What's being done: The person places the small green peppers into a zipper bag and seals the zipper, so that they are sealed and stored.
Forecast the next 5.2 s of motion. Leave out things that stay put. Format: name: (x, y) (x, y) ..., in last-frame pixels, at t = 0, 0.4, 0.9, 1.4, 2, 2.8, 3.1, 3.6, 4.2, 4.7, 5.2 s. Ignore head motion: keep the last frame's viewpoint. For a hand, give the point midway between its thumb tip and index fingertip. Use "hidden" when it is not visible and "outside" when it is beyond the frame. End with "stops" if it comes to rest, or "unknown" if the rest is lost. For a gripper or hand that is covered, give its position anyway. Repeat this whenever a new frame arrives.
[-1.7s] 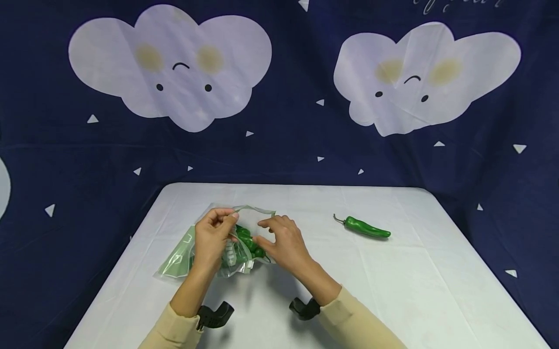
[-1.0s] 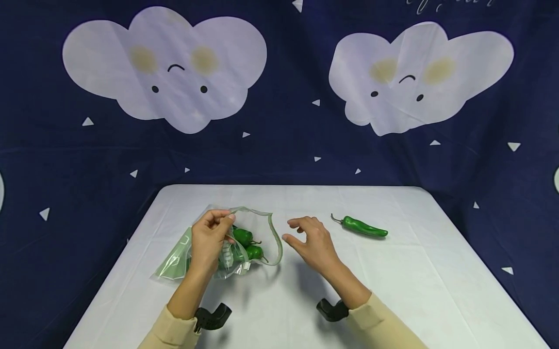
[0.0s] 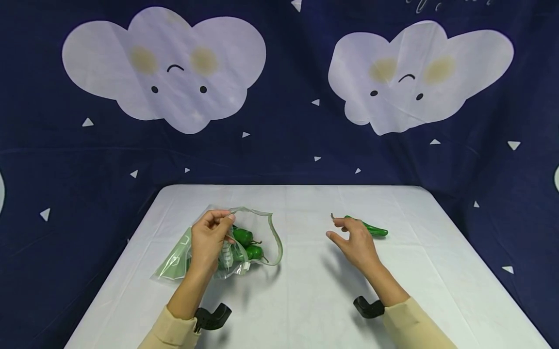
small green pepper: (367, 227) (367, 227) (367, 227) (367, 227) (362, 226) (361, 228) (360, 229) (350, 228) (332, 230) (317, 241) (301, 247)
right hand: (332, 227) (353, 224) (367, 223) (373, 223) (375, 228) (375, 234) (374, 234) (365, 234) (349, 238) (335, 247) (319, 252)

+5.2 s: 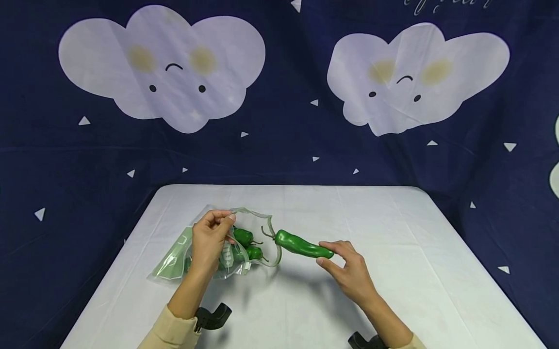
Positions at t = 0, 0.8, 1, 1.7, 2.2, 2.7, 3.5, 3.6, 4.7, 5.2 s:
small green pepper: (301, 246) (268, 240) (263, 240) (250, 238) (245, 238) (241, 238) hidden hidden hidden hidden
left hand: (233, 215) (233, 216) (233, 216) (233, 216) (233, 216) (232, 216) (235, 217) (236, 218) (253, 226) (264, 234)
right hand: (318, 252) (284, 245) (279, 244) (262, 239) (255, 239) (249, 238) (264, 243) (268, 243) (298, 250) (304, 253)

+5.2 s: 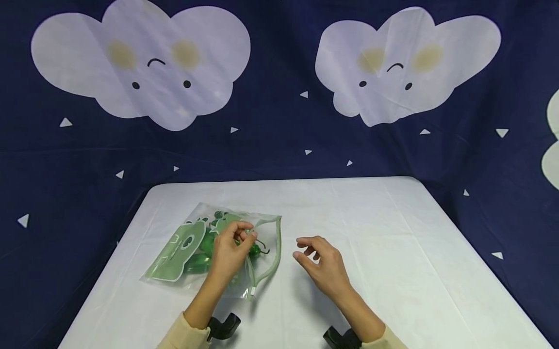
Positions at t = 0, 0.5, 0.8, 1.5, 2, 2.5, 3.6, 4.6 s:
left hand: (255, 231) (264, 240) (269, 245) (262, 254) (249, 269) (245, 283) (244, 323) (255, 310)
right hand: (296, 249) (300, 253) (302, 256) (301, 265) (294, 277) (281, 287) (262, 310) (258, 310)

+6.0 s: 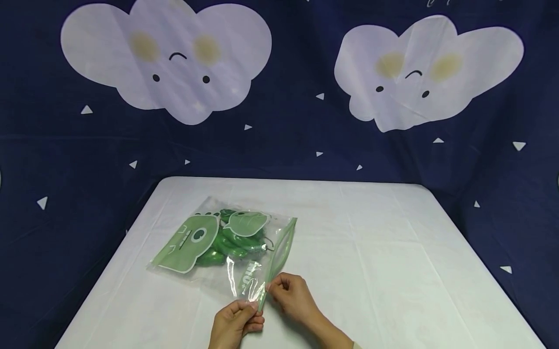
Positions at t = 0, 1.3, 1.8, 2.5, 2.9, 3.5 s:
right hand: (269, 291) (281, 254) (285, 239) (292, 222) (290, 218) unknown

